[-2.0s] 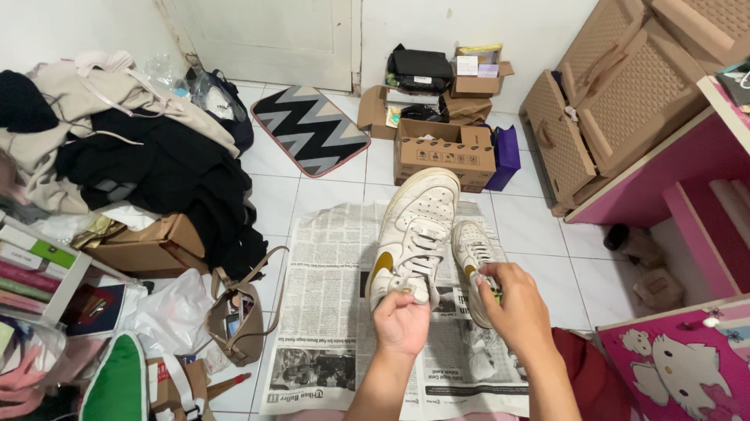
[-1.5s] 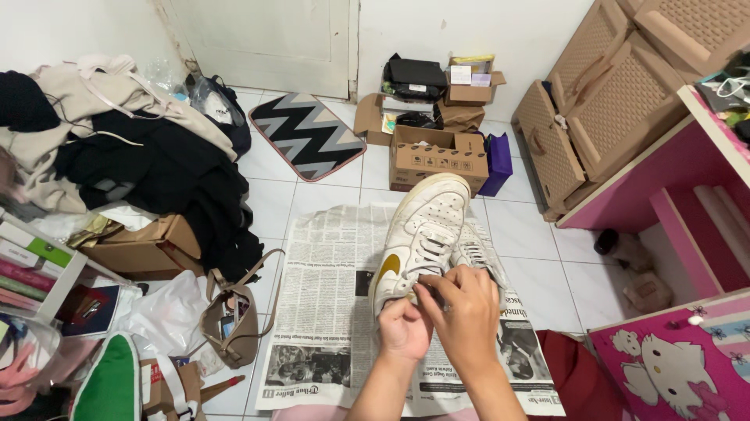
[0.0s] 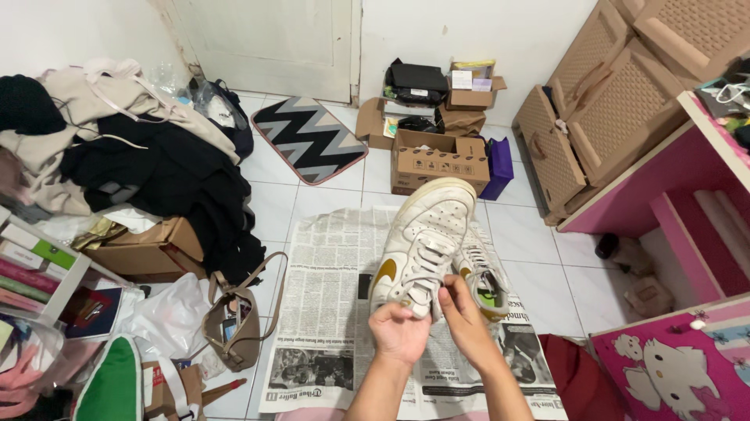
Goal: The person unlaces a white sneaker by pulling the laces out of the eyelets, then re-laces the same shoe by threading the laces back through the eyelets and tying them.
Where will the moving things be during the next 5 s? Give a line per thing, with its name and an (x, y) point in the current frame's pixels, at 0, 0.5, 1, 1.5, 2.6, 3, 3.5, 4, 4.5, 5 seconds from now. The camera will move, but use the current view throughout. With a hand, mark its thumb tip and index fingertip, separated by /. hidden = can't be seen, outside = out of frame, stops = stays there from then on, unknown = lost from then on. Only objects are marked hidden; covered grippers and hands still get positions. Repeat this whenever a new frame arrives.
white sneaker with gold swoosh: (423, 246) (422, 254) (429, 266) (424, 259) (412, 257) (418, 254) (415, 250) (403, 253) (421, 259) (418, 261)
white shoelace: (424, 269) (435, 266) (398, 271) (427, 275) (419, 290) (425, 278) (418, 284) (415, 296) (427, 280) (420, 294)
left hand: (402, 309)/(411, 268) (393, 305)/(406, 260) (408, 303)/(420, 268) (406, 313)/(422, 280) (393, 309)/(401, 267) (399, 314)/(412, 288) (393, 311)/(406, 278) (383, 309)/(393, 270) (398, 320)/(418, 290) (394, 317)/(408, 278)
right hand: (440, 292)/(436, 287) (530, 226)/(525, 232) (326, 171)/(339, 174) (426, 292)/(434, 288) (442, 326)/(446, 316) (410, 309)/(417, 301) (428, 326)/(438, 318) (446, 378)/(448, 362) (411, 312)/(418, 305) (429, 333)/(437, 325)

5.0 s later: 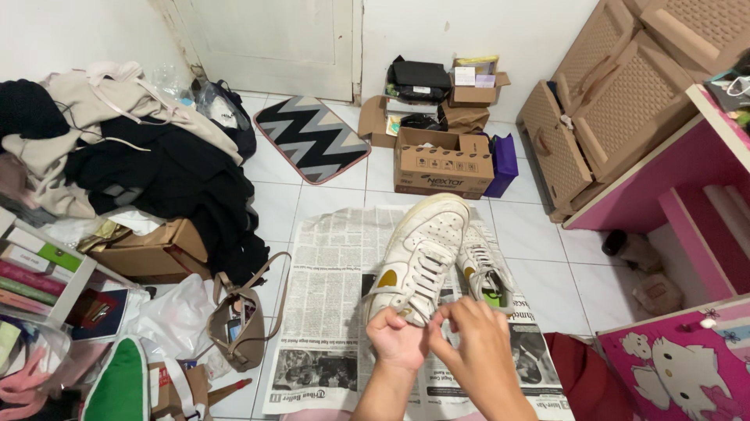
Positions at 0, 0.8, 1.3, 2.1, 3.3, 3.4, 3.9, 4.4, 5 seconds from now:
white sneaker with gold swoosh: (421, 260) (415, 257) (424, 252) (408, 256) (427, 264) (427, 261) (426, 260) (424, 251) (408, 252)
white shoelace: (423, 292) (421, 290) (431, 273) (414, 302) (431, 278) (432, 275) (433, 272) (426, 269) (411, 280)
left hand: (397, 316)/(411, 276) (393, 311)/(406, 270) (403, 313)/(425, 289) (390, 310)/(399, 272) (400, 316)/(421, 292) (400, 315)/(422, 290) (402, 315)/(420, 283) (402, 312)/(418, 277) (388, 308)/(394, 263)
right hand: (432, 332)/(440, 324) (454, 370)/(460, 357) (415, 306)/(424, 297) (460, 384)/(465, 375) (416, 306)/(423, 302) (417, 306)/(423, 303) (418, 307)/(424, 300) (416, 311)/(424, 306) (494, 313)/(492, 307)

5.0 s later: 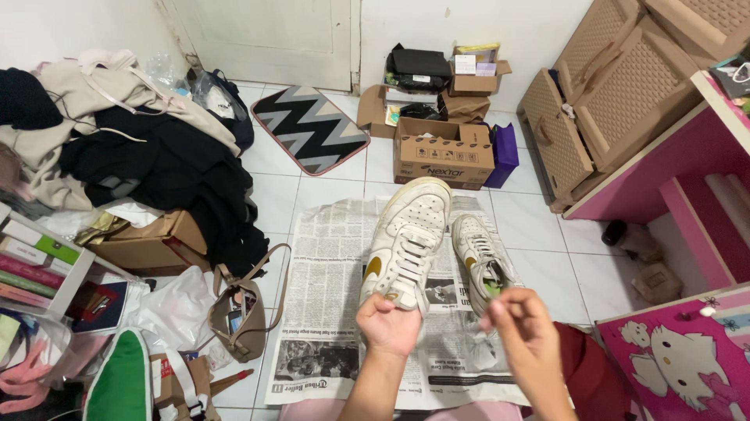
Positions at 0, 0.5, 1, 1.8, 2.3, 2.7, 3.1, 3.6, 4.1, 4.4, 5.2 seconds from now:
white sneaker with gold swoosh: (407, 246) (400, 244) (412, 253) (420, 258) (425, 254) (413, 267) (426, 257) (423, 259) (423, 265) (414, 265) (419, 261)
white shoelace: (410, 275) (403, 275) (419, 279) (424, 277) (431, 270) (422, 278) (426, 276) (425, 281) (432, 280) (431, 281) (425, 277)
left hand: (387, 303)/(392, 257) (379, 303)/(385, 253) (396, 303)/(401, 260) (405, 308)/(411, 266) (405, 304)/(414, 267) (397, 309)/(408, 272) (395, 306)/(406, 263) (396, 304)/(406, 263) (395, 304)/(404, 264) (390, 302)/(397, 263) (408, 298)/(406, 267)
right hand: (495, 308)/(493, 302) (494, 360)/(495, 359) (450, 309)/(451, 304) (439, 294)/(441, 291) (449, 292)/(446, 289) (439, 295)/(436, 294) (452, 292)/(448, 284) (440, 299)/(444, 296) (461, 285)/(459, 287) (480, 293)/(477, 284) (433, 297)/(435, 294)

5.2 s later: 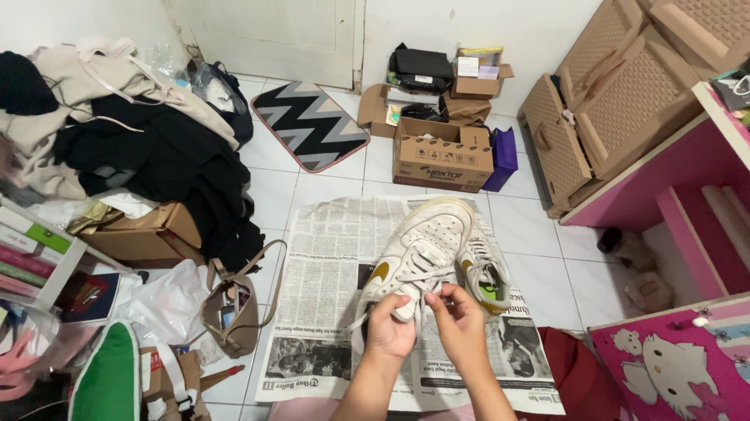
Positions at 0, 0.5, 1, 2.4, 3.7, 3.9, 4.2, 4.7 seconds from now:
white sneaker with gold swoosh: (416, 261) (401, 260) (400, 259) (393, 258) (405, 260) (406, 261) (412, 262) (414, 264)
white shoelace: (422, 277) (427, 273) (404, 269) (409, 283) (416, 281) stops
left hand: (404, 298)/(403, 266) (391, 291)/(389, 263) (390, 292)/(389, 260) (381, 290)/(380, 257) (393, 294)/(394, 258) (393, 294)/(395, 259) (398, 297)/(401, 263) (401, 298)/(405, 266)
right hand: (429, 297)/(431, 295) (516, 275)/(512, 277) (466, 299)/(468, 286) (481, 316)/(484, 305) (452, 300)/(453, 307) (442, 303)/(441, 305) (423, 303)/(426, 299) (430, 303)/(432, 295)

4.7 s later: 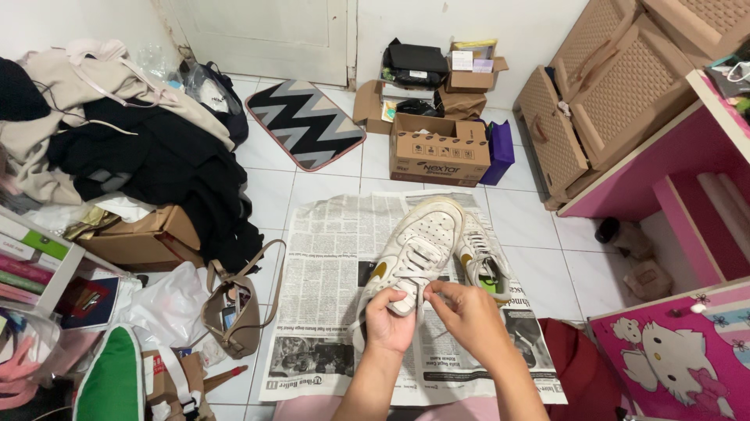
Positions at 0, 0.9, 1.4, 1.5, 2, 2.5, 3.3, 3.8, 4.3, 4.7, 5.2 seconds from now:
white sneaker with gold swoosh: (412, 258) (425, 269) (405, 259) (396, 258) (411, 260) (404, 260) (434, 253) (413, 265) (414, 272) (419, 274) (419, 277)
white shoelace: (416, 274) (430, 283) (412, 275) (404, 273) (415, 279) (423, 268) (369, 295) (414, 274) (416, 283) stops
left hand: (400, 294)/(404, 261) (411, 300)/(418, 265) (393, 293)/(394, 258) (387, 289)/(386, 256) (397, 295)/(400, 257) (394, 294)/(394, 259) (413, 294)/(412, 287) (407, 298)/(412, 270) (414, 308)/(421, 279) (415, 309)/(420, 278) (421, 297)/(424, 287)
right hand: (429, 297)/(431, 289) (442, 310)/(444, 300) (467, 306)/(460, 299) (472, 303)/(467, 302) (421, 307)/(424, 291) (482, 271)/(485, 277) (338, 264)/(306, 257) (427, 288)/(432, 281) (421, 292)/(429, 290) (429, 292)/(434, 289) (435, 285)/(439, 289)

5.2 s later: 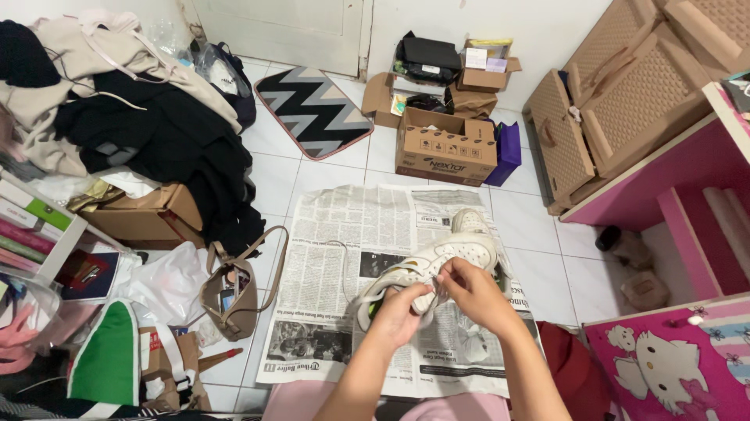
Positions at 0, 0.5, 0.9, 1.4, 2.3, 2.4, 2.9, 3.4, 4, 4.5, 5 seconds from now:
white sneaker with gold swoosh: (424, 271) (407, 281) (403, 278) (403, 274) (401, 272) (403, 273) (396, 271) (395, 272) (395, 271) (394, 270) (394, 276)
white shoelace: (427, 276) (406, 280) (398, 279) (406, 268) (402, 264) (401, 264) (397, 260) stops
left hand: (426, 291)/(429, 282) (412, 294)/(401, 297) (397, 289)/(387, 285) (398, 274)/(396, 272) (394, 268)/(391, 268) (391, 266)/(389, 265) (392, 269)/(389, 267) (388, 268)/(383, 267) (389, 269)/(383, 269) (386, 268)/(380, 266) (380, 271)/(379, 265)
right hand: (442, 279)/(445, 283) (421, 283)/(422, 287) (409, 279)/(413, 283) (413, 273)/(418, 270) (400, 273)/(404, 271) (401, 272)/(404, 271) (396, 272)/(402, 262) (404, 271)/(412, 269) (395, 272)/(400, 268) (415, 286)/(414, 284) (402, 274)/(406, 268)

